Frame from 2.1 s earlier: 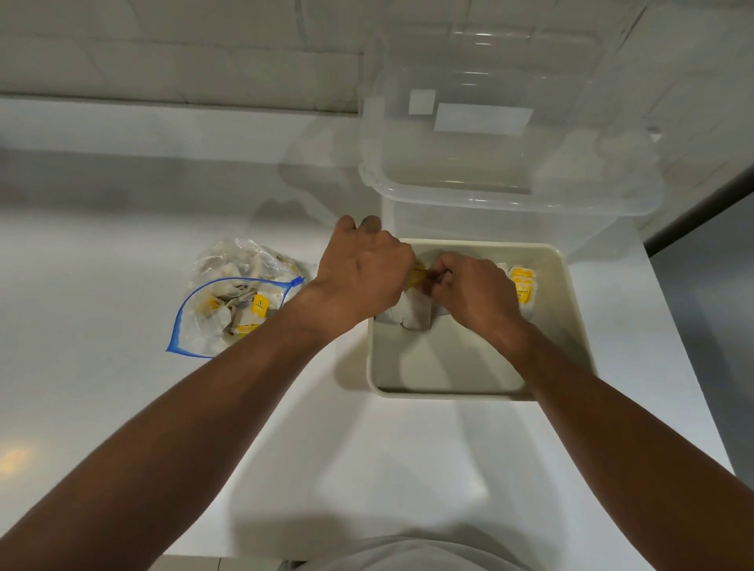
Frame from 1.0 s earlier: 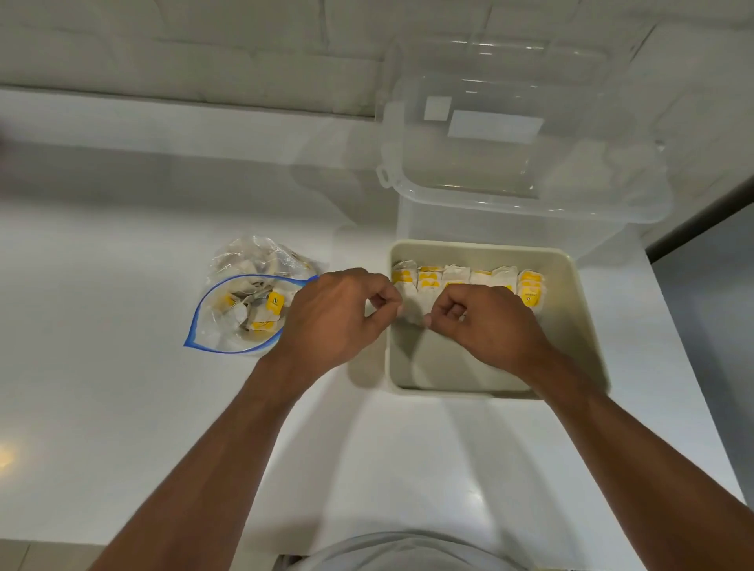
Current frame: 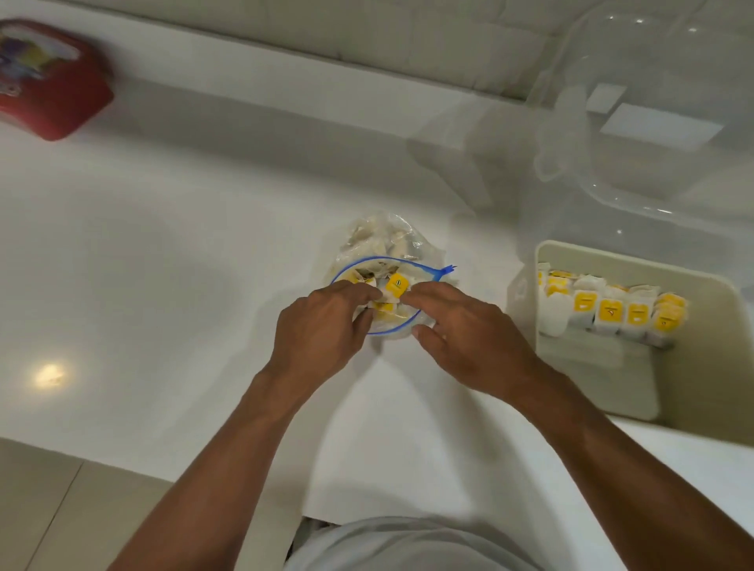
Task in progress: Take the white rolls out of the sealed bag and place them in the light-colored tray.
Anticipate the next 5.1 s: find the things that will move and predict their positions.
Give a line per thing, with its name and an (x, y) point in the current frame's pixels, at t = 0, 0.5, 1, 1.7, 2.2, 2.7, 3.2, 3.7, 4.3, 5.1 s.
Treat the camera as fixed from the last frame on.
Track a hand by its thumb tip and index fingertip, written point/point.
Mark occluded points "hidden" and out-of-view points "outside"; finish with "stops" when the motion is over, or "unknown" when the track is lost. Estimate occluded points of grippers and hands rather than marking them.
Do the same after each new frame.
clear zip bag with blue seal: (386, 268) (386, 268) (380, 268) (371, 267) (370, 263) (367, 263) (367, 263) (367, 263) (372, 276) (378, 277)
white tea bag with yellow tag: (396, 286) (396, 286) (389, 292) (379, 285) (396, 285) (395, 300) (387, 287) (370, 258) (359, 259) (389, 270)
white tea bag with yellow tag: hidden hidden hidden hidden hidden hidden hidden (369, 303) (367, 301) (426, 292)
left hand: (371, 308)/(379, 292) (364, 317)/(368, 289) (359, 294)/(369, 264) (355, 301)/(360, 263) (379, 288)/(387, 259) (396, 292)/(401, 272) (395, 286)/(405, 285) (371, 250)/(373, 242) (363, 246)/(362, 248) (396, 258)/(394, 258)
right hand: (414, 325)/(399, 295) (403, 332)/(395, 318) (397, 292)/(390, 268) (389, 280)/(391, 278) (399, 273)/(398, 276) (405, 283)/(395, 276) (398, 280)/(400, 280) (403, 269)/(398, 272) (363, 303)/(373, 295) (433, 279)/(421, 276)

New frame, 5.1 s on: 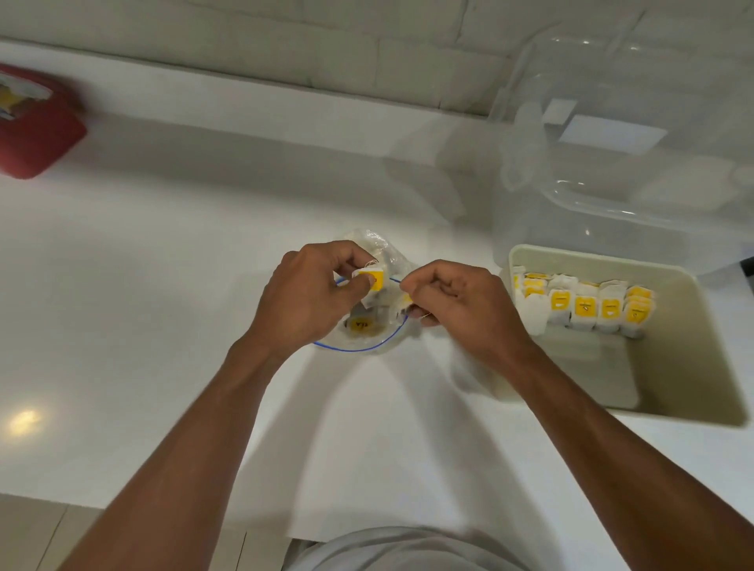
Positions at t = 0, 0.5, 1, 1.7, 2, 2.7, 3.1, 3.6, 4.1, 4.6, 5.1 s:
white tea bag with yellow tag: (370, 284) (465, 289) (606, 305) (572, 326) (560, 319) (564, 319) (568, 318) (568, 317) (574, 318) (569, 317) (563, 316)
white tea bag with yellow tag: (406, 303) (527, 298) (649, 310) (598, 335) (588, 324) (594, 324) (587, 321) (589, 321) (594, 327) (590, 322) (585, 317)
left hand: (375, 273)/(374, 273) (467, 284)/(459, 284) (597, 294)/(603, 287) (574, 314)/(576, 312) (558, 295)/(560, 293) (565, 294)/(564, 280) (566, 323)/(552, 310) (565, 305)/(553, 298) (572, 301)/(564, 295) (607, 311)/(590, 300) (454, 326)/(442, 315)
right hand: (413, 290)/(401, 288) (516, 299)/(520, 289) (654, 308)/(646, 300) (598, 326)/(592, 324) (590, 312)/(583, 309) (601, 305)/(597, 294) (588, 328)/(593, 323) (587, 323)/(595, 318) (597, 311)/(598, 313) (604, 328)/(602, 319) (486, 338)/(491, 328)

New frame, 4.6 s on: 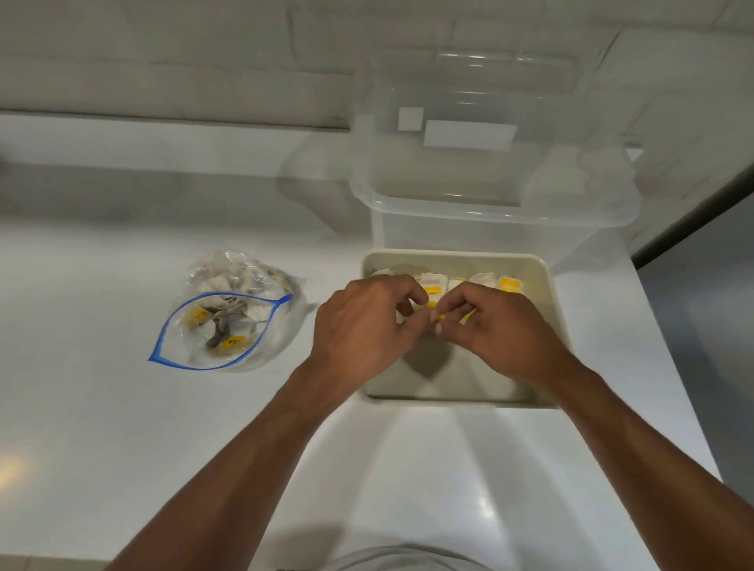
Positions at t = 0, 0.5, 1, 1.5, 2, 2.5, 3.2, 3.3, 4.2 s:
clear zip bag with blue seal: (230, 311) (230, 311) (230, 311) (241, 318) (250, 319) (240, 315) stops
white tea bag with yellow tag: (434, 314) (426, 314) (417, 314) stops
white tea bag with yellow tag: (232, 343) (232, 343) (232, 343) (232, 343) (241, 349) (237, 351) (236, 345) (240, 336) (249, 324)
left hand: (431, 306)/(422, 297) (272, 336)/(271, 326) (211, 345)/(220, 330) (213, 347)/(228, 335) (230, 355)/(234, 342) (213, 339)/(226, 327) (210, 320)/(220, 316) (205, 324)/(219, 313) (222, 316)/(224, 311)
right hand: (431, 323)/(440, 314) (299, 345)/(301, 335) (242, 347)/(236, 331) (255, 342)/(264, 350) (246, 354)/(271, 346) (245, 343)/(255, 341) (244, 339)/(247, 330) (251, 332)/(245, 328) (254, 322)/(251, 321)

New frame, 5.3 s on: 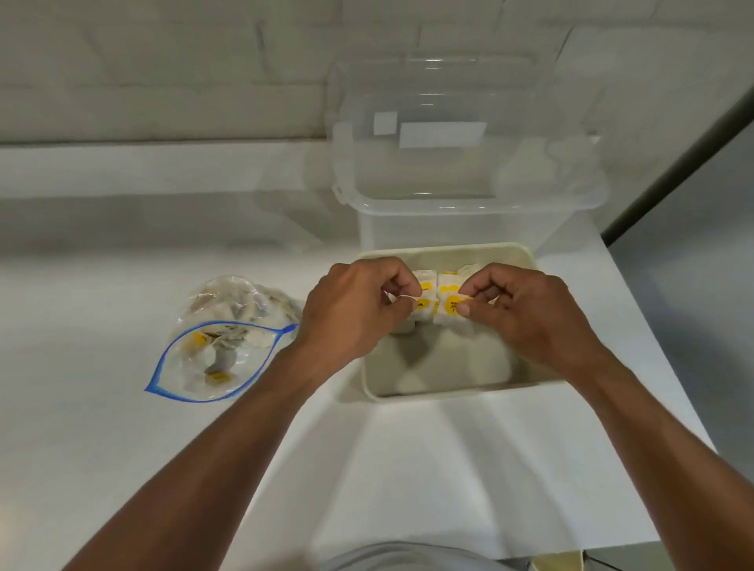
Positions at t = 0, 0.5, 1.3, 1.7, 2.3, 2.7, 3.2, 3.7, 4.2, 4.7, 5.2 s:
white tea bag with yellow tag: (422, 306) (471, 305) (474, 310) (470, 309) (472, 308) (474, 302) stops
white tea bag with yellow tag: (452, 307) (499, 309) (500, 310) (498, 308) (499, 307) (500, 305) stops
left hand: (410, 304)/(414, 296) (467, 300)/(469, 295) (476, 294)/(474, 289) (470, 287)/(473, 284) (467, 283)/(467, 279) (483, 305)/(471, 290) (474, 333)/(478, 319) (486, 328)/(483, 315) (468, 316)/(464, 296) (368, 345)/(365, 328) (217, 356)/(225, 346)
right hand: (457, 307)/(464, 300) (506, 300)/(509, 298) (522, 296)/(522, 300) (516, 283)/(512, 286) (518, 280)/(514, 280) (528, 295)/(527, 290) (508, 323)/(505, 325) (503, 326)/(500, 321) (475, 311)/(480, 313) (394, 340)/(392, 344) (247, 365)/(244, 364)

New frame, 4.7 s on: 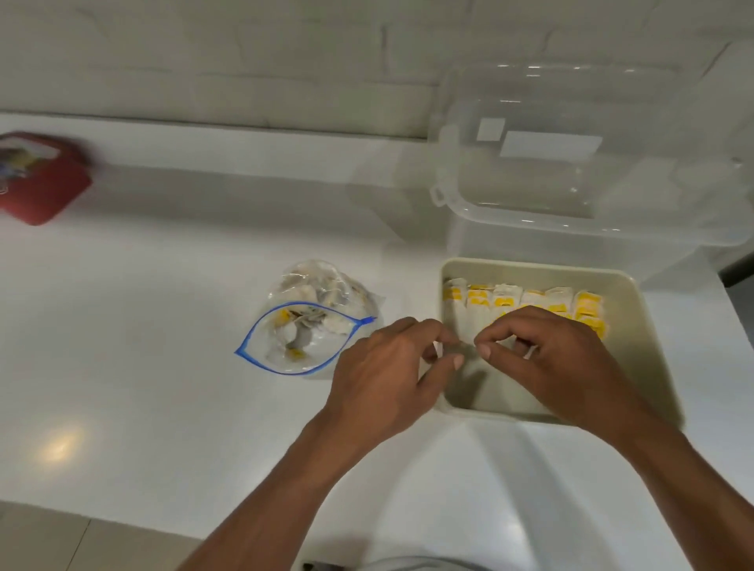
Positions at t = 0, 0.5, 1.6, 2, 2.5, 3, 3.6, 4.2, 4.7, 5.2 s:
clear zip bag with blue seal: (309, 318) (309, 318) (318, 290) (320, 285) (320, 282) (313, 288) stops
white tea bag with yellow tag: hidden hidden hidden hidden (310, 269) (300, 259) (309, 258) (340, 265) (341, 260) (369, 258)
white tea bag with yellow tag: hidden hidden hidden hidden (326, 275) (331, 265) (337, 274) (366, 273) (404, 279) (415, 277)
left hand: (458, 352)/(454, 334) (306, 334)/(312, 326) (294, 277)/(299, 273) (305, 281)/(302, 280) (304, 268)/(305, 269) (302, 253)/(302, 257) (307, 259)/(311, 253) (343, 257)/(359, 253) (349, 277)/(375, 253) (387, 261)/(387, 255)
right hand: (482, 352)/(481, 355) (333, 347)/(331, 346) (330, 281)/(330, 277) (334, 266)/(335, 264) (335, 270)/(333, 265) (317, 291)/(333, 256) (344, 276)/(345, 252) (375, 271)/(377, 264) (410, 280)/(411, 256) (424, 277)/(421, 253)

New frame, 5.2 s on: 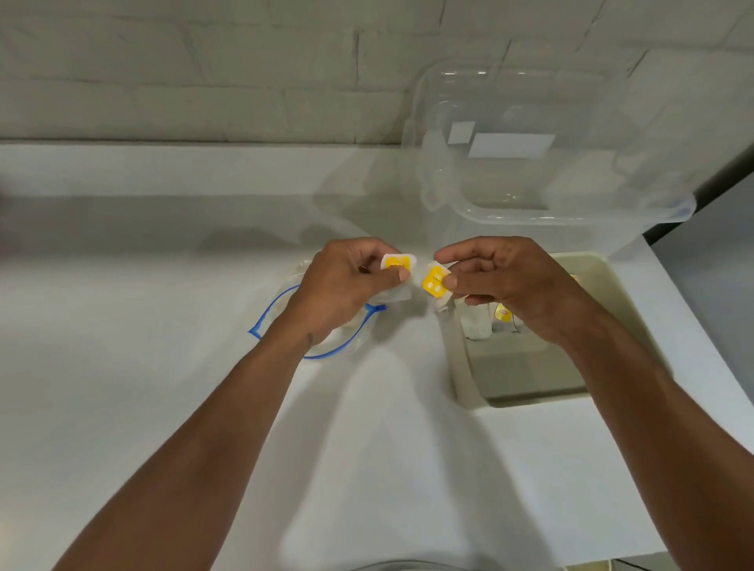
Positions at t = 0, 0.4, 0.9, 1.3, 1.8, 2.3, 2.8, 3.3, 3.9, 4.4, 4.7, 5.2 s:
clear zip bag with blue seal: (309, 312) (309, 312) (309, 312) (309, 312) (309, 312) (309, 312) (309, 312) (309, 312) (309, 312) (326, 313) (335, 307) (330, 307)
white tea bag with yellow tag: (396, 273) (456, 277) (486, 326) (480, 339) (475, 329) stops
white tea bag with yellow tag: (437, 285) (489, 278) (511, 316) (496, 340) (483, 328) (493, 330) (492, 333) hidden hidden hidden hidden hidden
left hand: (408, 272)/(404, 267) (458, 267)/(457, 266) (486, 312)/(487, 306) (467, 313)/(464, 309) (461, 286)/(456, 285) (461, 282)/(459, 281) (458, 263)/(441, 267) (437, 306)/(428, 306) (299, 355)/(315, 335) (312, 348)/(310, 343) (319, 312)/(327, 319) (320, 300)/(317, 298)
right hand: (446, 284)/(437, 261) (494, 271)/(495, 266) (511, 314)/(513, 306) (501, 341)/(500, 332) (489, 318)/(484, 307) (485, 335)/(501, 322) (473, 314)/(493, 310) (449, 320)/(452, 306) (368, 345)/(339, 323) (360, 340)/(354, 294) (348, 334)/(346, 302) (352, 318)/(348, 301)

